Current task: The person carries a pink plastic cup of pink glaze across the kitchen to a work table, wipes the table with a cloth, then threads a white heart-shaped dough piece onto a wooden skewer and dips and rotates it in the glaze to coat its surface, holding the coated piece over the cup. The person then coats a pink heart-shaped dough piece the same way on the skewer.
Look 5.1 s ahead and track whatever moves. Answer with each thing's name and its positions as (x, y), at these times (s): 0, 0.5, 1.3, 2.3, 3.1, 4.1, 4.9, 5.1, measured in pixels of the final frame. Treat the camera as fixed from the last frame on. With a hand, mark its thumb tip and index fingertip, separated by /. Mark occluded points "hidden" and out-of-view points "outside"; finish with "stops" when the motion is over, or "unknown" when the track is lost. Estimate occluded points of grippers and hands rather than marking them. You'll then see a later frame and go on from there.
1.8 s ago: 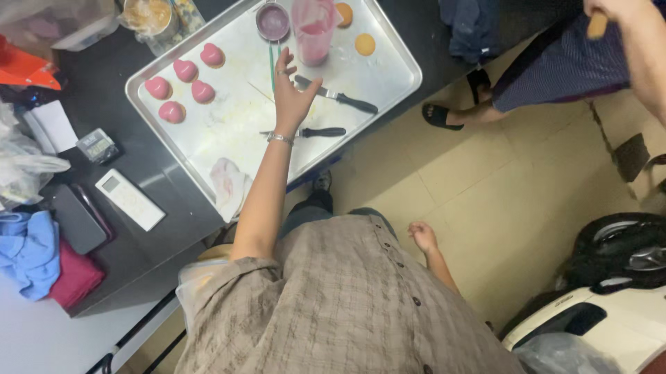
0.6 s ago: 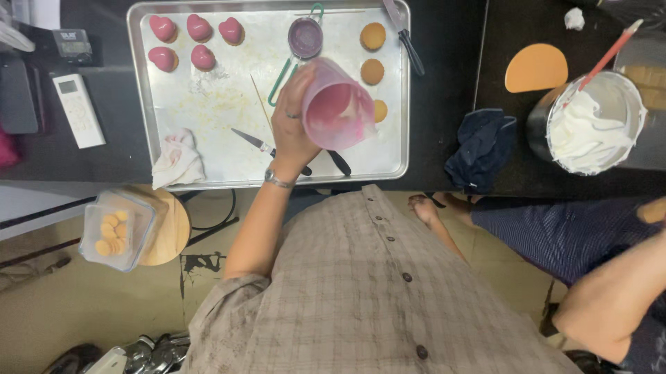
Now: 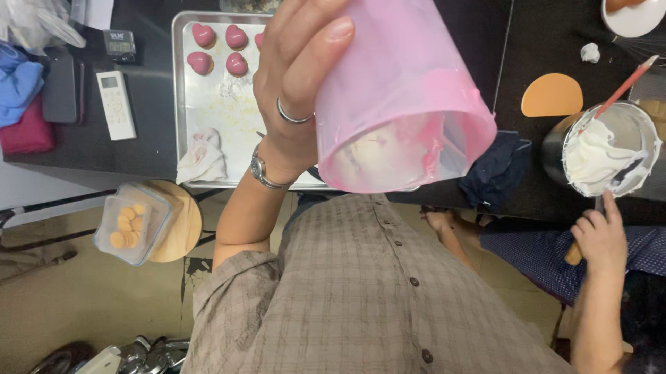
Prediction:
tall narrow pink glaze cup: (401, 93) (420, 117) (282, 156) (272, 169) (282, 130) hidden hidden hidden
left hand: (395, 77)/(340, 32) (389, 79)/(365, 59) (282, 166)/(285, 140) (282, 175)/(245, 152) (262, 214)/(260, 208) outside outside outside
right hand: (591, 217)/(596, 190) (418, 208)/(414, 206) (404, 216)/(402, 216) (496, 180)/(500, 177) (366, 213)/(364, 213) (133, 317)/(129, 314) outside outside

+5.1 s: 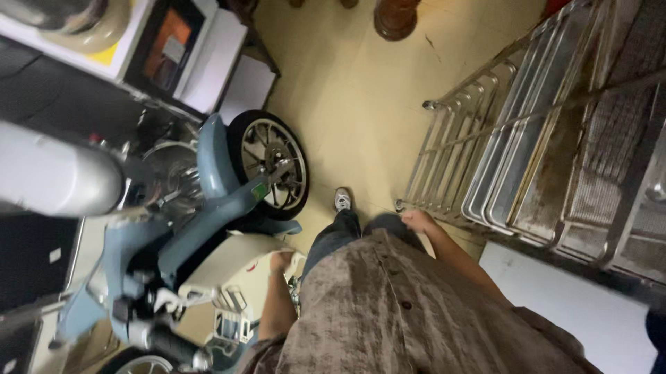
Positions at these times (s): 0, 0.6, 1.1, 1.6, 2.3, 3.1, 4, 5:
black and white microwave door: (170, 47) (170, 47) hidden hidden (204, 41) (198, 33) (194, 87) (152, 77)
left hand: (302, 239)/(299, 239) (295, 139)/(292, 143) (274, 123)/(276, 131) (337, 143)/(342, 149) (343, 88)/(346, 93) (298, 72)/(299, 77) (240, 52)/(234, 82) (234, 67)/(224, 90)
right hand: (394, 212)/(400, 219) (419, 122)/(418, 128) (302, 39)/(299, 42) (212, 26)/(214, 42) outside/(227, 19) (229, 17)/(235, 32) unknown

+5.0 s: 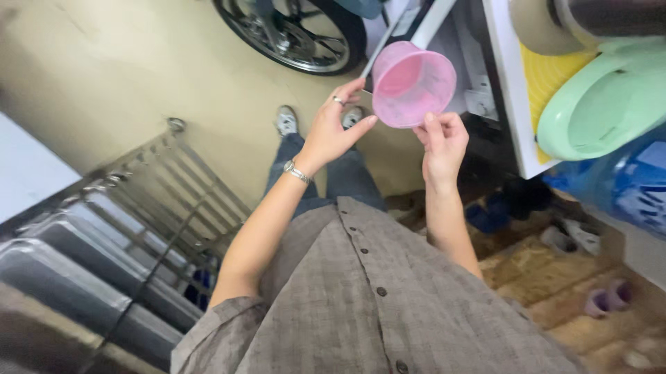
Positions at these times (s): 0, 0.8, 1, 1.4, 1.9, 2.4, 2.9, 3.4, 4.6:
wide pink plastic glaze cup: (412, 85) (290, 114) (321, 109) (296, 116) (170, 151) outside outside outside outside
black and white microwave door: (406, 29) (415, 48) (419, 41) (443, 37) (449, 60) stops
left hand: (370, 120)/(362, 86) (269, 130)/(266, 139) (292, 124)/(290, 132) (264, 133)/(263, 142) (149, 179)/(155, 186) outside outside outside outside
right hand: (430, 117)/(432, 124) (368, 102)/(372, 89) (395, 114)/(402, 99) (397, 107)/(407, 95) (312, 115)/(317, 107) (217, 71)/(225, 66) outside outside outside

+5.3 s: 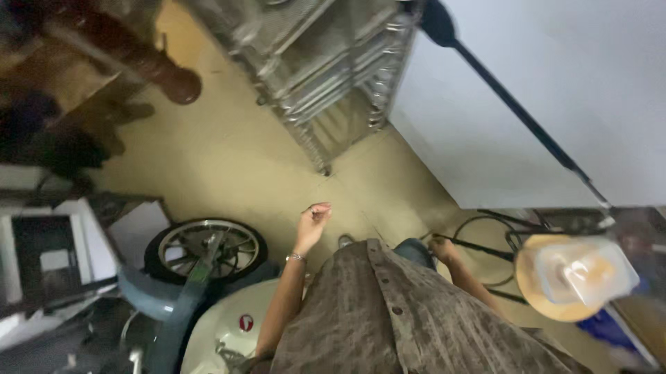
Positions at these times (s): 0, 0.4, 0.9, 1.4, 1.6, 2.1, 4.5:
left hand: (330, 210)/(331, 209) (249, 201)/(249, 200) (158, 147)/(156, 145) (115, 41)/(117, 40) outside outside unknown
right hand: (423, 238)/(426, 240) (312, 187)/(314, 189) (224, 130)/(230, 132) (219, 69)/(228, 75) (218, 47)/(229, 55) outside outside

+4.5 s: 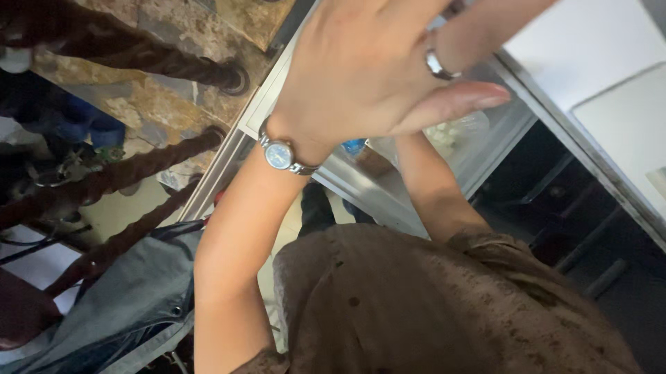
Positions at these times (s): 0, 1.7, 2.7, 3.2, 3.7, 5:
white chest freezer lid: hidden hidden (450, 81) (409, 111) (482, 209) hidden
white heart-shaped dough piece: hidden hidden (339, 188) (372, 244) (345, 326) outside
white heart-shaped dough piece: hidden hidden (352, 191) (376, 252) (341, 333) outside
right hand: (381, 52)/(381, 44) (393, 66)/(396, 58) (342, 196)/(346, 181) (368, 248)/(376, 244) (339, 326)/(345, 326) outside

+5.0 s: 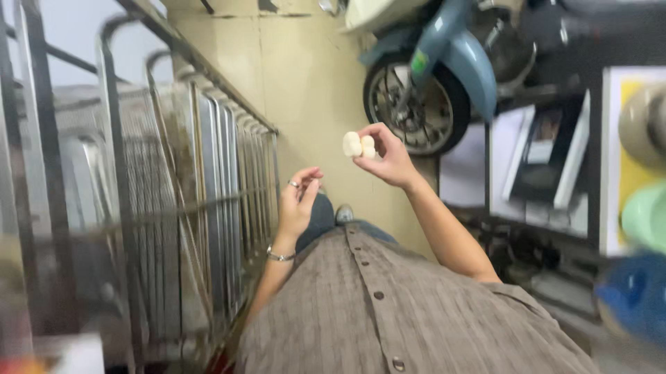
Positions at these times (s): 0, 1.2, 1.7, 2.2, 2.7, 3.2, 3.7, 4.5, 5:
white heart-shaped dough piece: (352, 144) outside outside outside outside outside outside outside outside
white heart-shaped dough piece: (367, 148) outside outside outside outside outside outside outside outside
left hand: (317, 184)/(318, 172) outside outside outside outside outside outside outside outside
right hand: (357, 161)/(361, 139) outside outside outside outside outside outside outside outside

